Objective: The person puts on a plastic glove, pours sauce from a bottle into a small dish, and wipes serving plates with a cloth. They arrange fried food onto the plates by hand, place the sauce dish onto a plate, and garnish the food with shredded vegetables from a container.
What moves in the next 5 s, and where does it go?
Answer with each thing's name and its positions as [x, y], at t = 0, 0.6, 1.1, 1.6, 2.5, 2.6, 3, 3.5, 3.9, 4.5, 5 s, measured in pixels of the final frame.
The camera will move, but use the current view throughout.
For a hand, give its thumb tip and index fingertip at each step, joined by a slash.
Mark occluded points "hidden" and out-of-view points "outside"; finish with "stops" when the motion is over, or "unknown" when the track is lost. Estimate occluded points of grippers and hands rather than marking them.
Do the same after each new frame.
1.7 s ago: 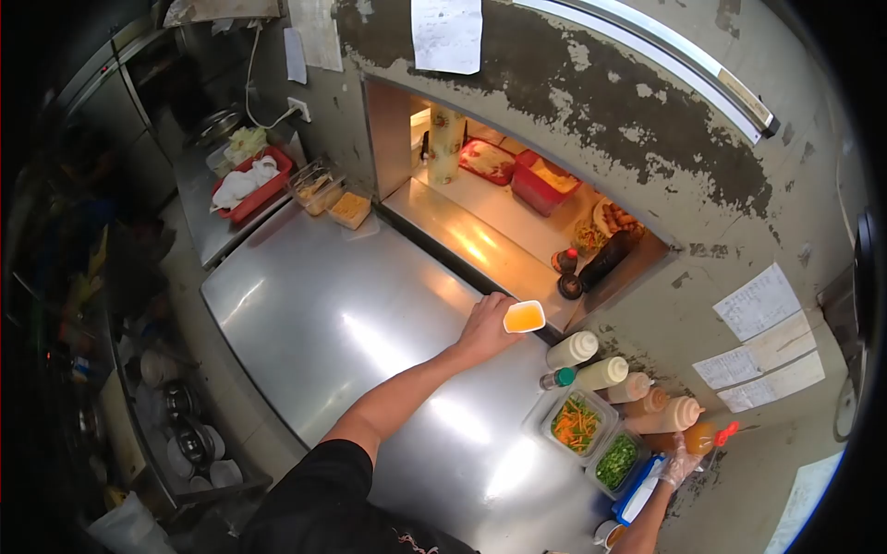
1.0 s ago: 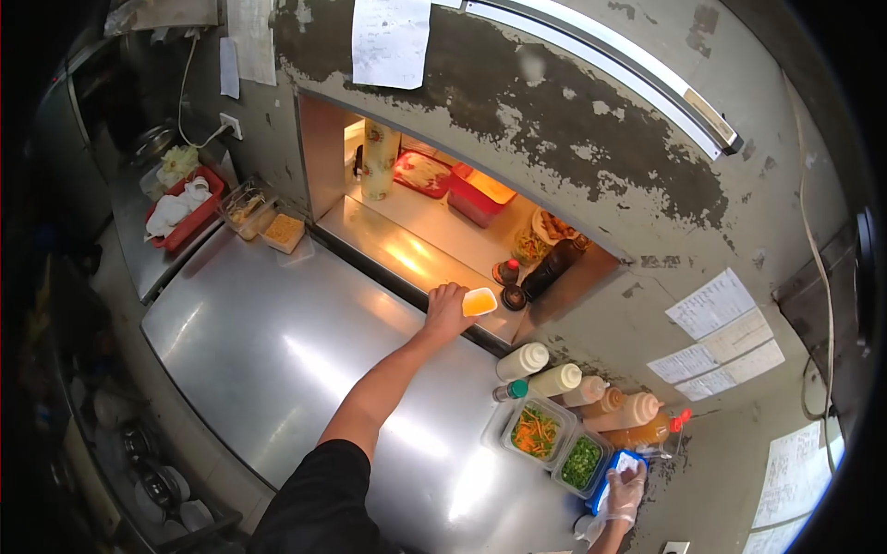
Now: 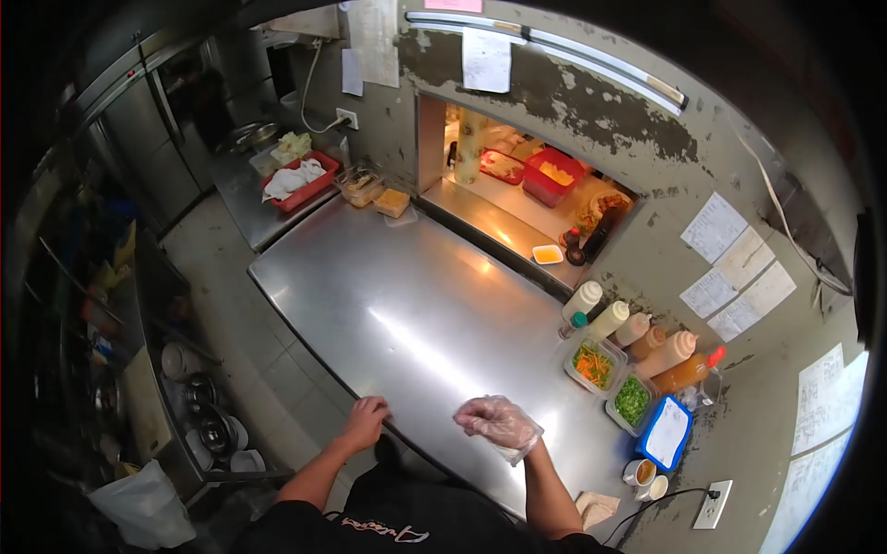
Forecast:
left hand: [382, 420]/[391, 415] [305, 369]/[328, 377] [273, 328]/[280, 340] [288, 247]/[295, 238] [325, 300]/[332, 294] [337, 310]/[342, 304] [333, 277]/[352, 260] [283, 208]/[288, 203] [289, 180]/[288, 166] [283, 177]/[289, 169] [313, 322]/[321, 319]
right hand: [465, 422]/[462, 422] [280, 404]/[279, 399] [330, 291]/[338, 298] [248, 269]/[253, 257] [344, 272]/[338, 265] [349, 273]/[342, 263] [360, 257]/[345, 247] [324, 223]/[316, 233] [295, 209]/[292, 220] [296, 237]/[294, 247] [296, 302]/[284, 304]

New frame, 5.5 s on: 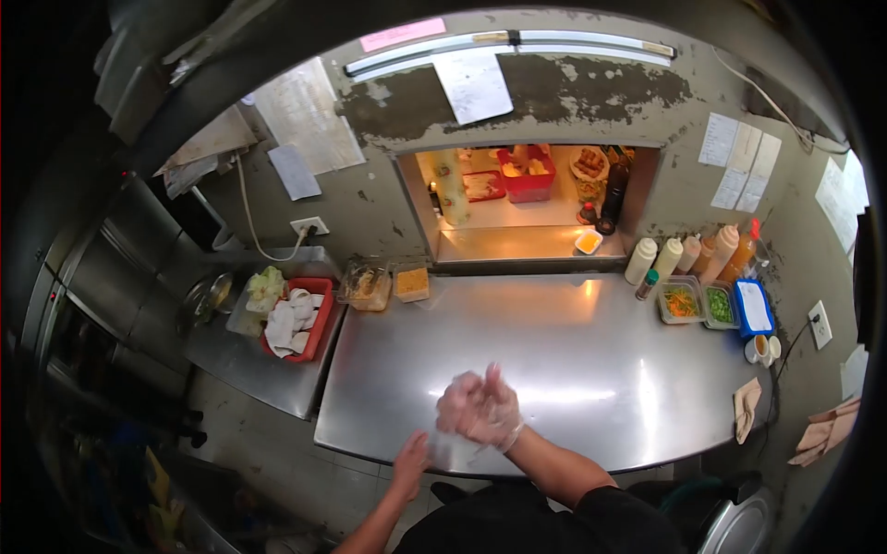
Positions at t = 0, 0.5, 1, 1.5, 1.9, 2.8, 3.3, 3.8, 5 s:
left hand: [426, 445]/[428, 430] [431, 459]/[451, 454] [349, 460]/[361, 448] [315, 498]/[287, 481] [357, 497]/[323, 471] outside outside outside outside
right hand: [496, 369]/[463, 389] [429, 472]/[420, 494] [368, 444]/[356, 447] [293, 480]/[300, 491] [316, 452]/[312, 465] outside outside outside outside

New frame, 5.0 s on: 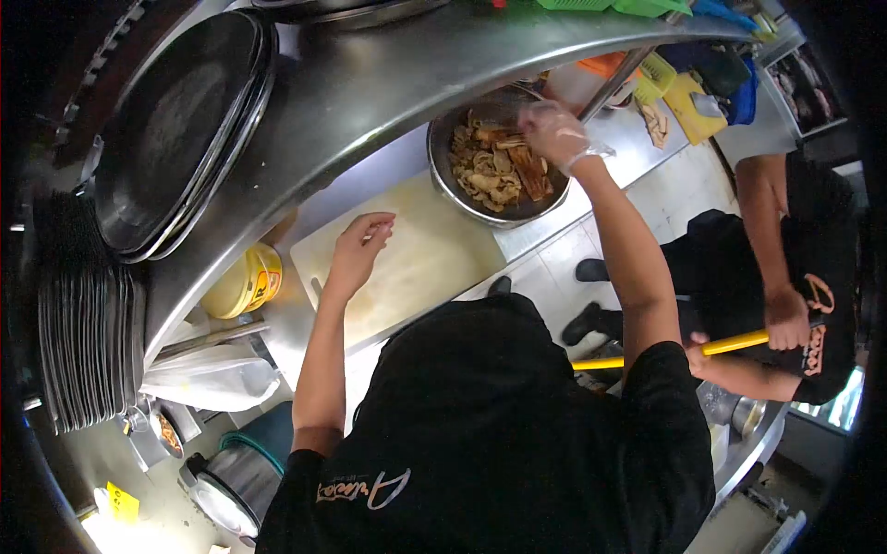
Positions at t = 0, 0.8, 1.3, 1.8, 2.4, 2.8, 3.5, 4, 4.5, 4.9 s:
left hand: [387, 226]/[390, 217] [368, 301]/[369, 290] [322, 429]/[321, 422] [306, 463]/[307, 457] [403, 479]/[410, 476] [396, 476]/[397, 470] [373, 450]/[372, 447] [297, 435]/[301, 430] [319, 430]/[318, 430] [320, 432]/[318, 432]
right hand: [532, 131]/[528, 124] [387, 276]/[397, 274] [323, 403]/[324, 406] [292, 473]/[294, 471] [261, 393]/[263, 392] [295, 461]/[297, 461] [326, 543]/[327, 539] [331, 540]/[329, 535] [380, 513]/[379, 512] [344, 506]/[351, 507]

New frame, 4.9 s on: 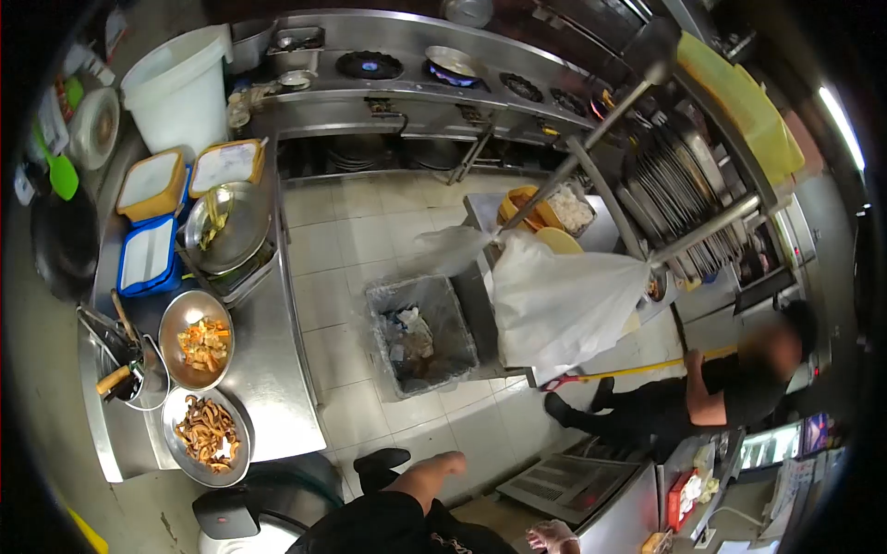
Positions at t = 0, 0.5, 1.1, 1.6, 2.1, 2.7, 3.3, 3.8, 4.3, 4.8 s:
left hand: [457, 469]/[455, 469] [398, 454]/[394, 453] [464, 481]/[461, 478] [516, 519]/[507, 526] [516, 539]/[509, 539] [527, 486]/[522, 481] [540, 414]/[533, 413] [571, 412]/[564, 410] [612, 377]/[605, 378] [595, 405]/[591, 408]
right hand: [533, 525]/[531, 528] [546, 535]/[543, 530] [527, 535]/[528, 532] [573, 526]/[570, 525] outside outside [637, 488]/[633, 489] [665, 431]/[660, 430] [636, 436]/[633, 442] [633, 437]/[631, 444]

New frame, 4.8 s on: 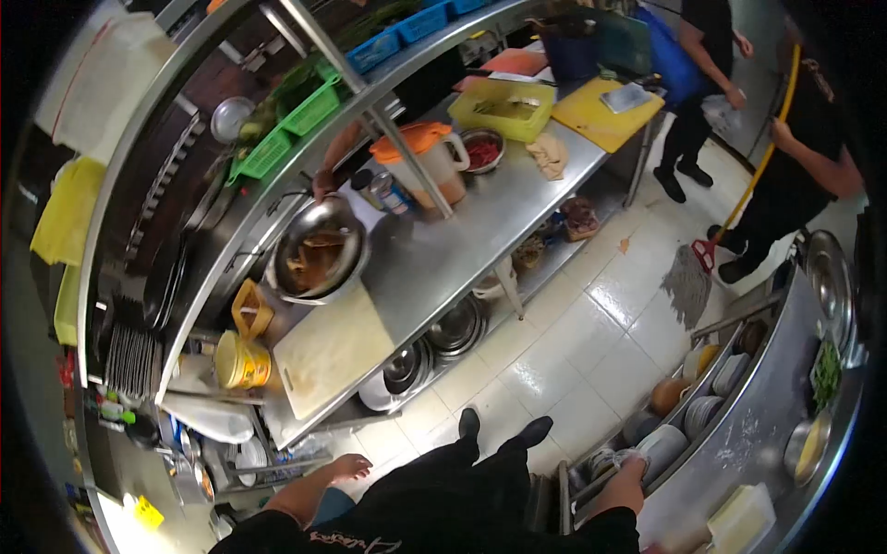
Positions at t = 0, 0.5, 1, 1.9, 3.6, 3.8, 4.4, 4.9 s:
white oval serving plate: [661, 449] [657, 446] [646, 442] outside outside outside outside outside
left hand: [366, 466]/[372, 466] [364, 475]/[371, 470] [387, 444]/[390, 444] [464, 419]/[467, 420] outside outside outside outside
right hand: [634, 450]/[633, 460] [631, 450]/[630, 460] [616, 451]/[612, 462] outside outside outside outside outside

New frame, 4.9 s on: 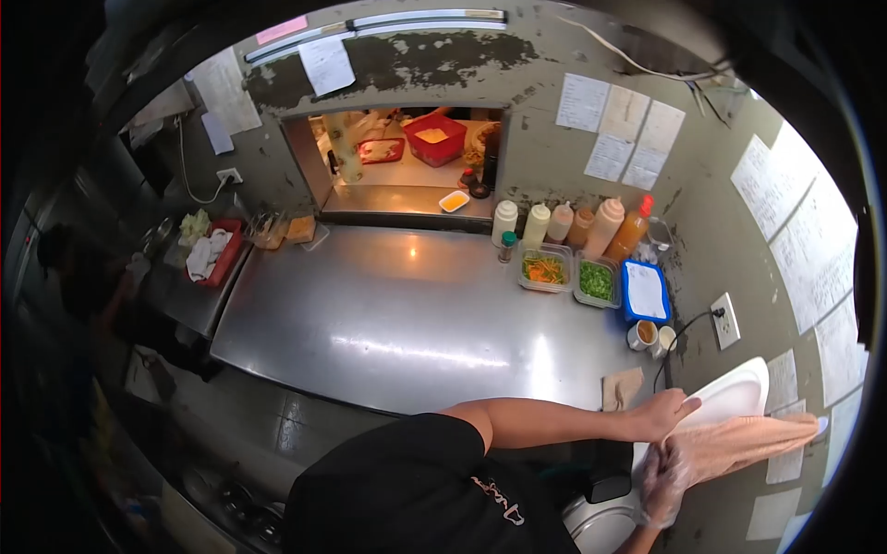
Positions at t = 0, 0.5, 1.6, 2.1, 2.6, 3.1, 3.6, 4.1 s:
white oval serving plate: [710, 413] [491, 335] [428, 382] [303, 432] [241, 437] [167, 446] [142, 480] [138, 485]
left hand: [698, 402]/[675, 413] [470, 339]/[467, 335] [395, 401]/[385, 404] [291, 459]/[289, 460] [233, 463]/[236, 466] [178, 490]/[185, 487] [174, 492]/[179, 492] [176, 521]/[179, 520]
right hand: [679, 450]/[680, 448] [569, 424]/[577, 414] [478, 363]/[488, 350] [352, 390]/[352, 376] [266, 395]/[276, 390] [167, 410]/[177, 411] [134, 455]/[148, 452] [138, 458]/[146, 458]

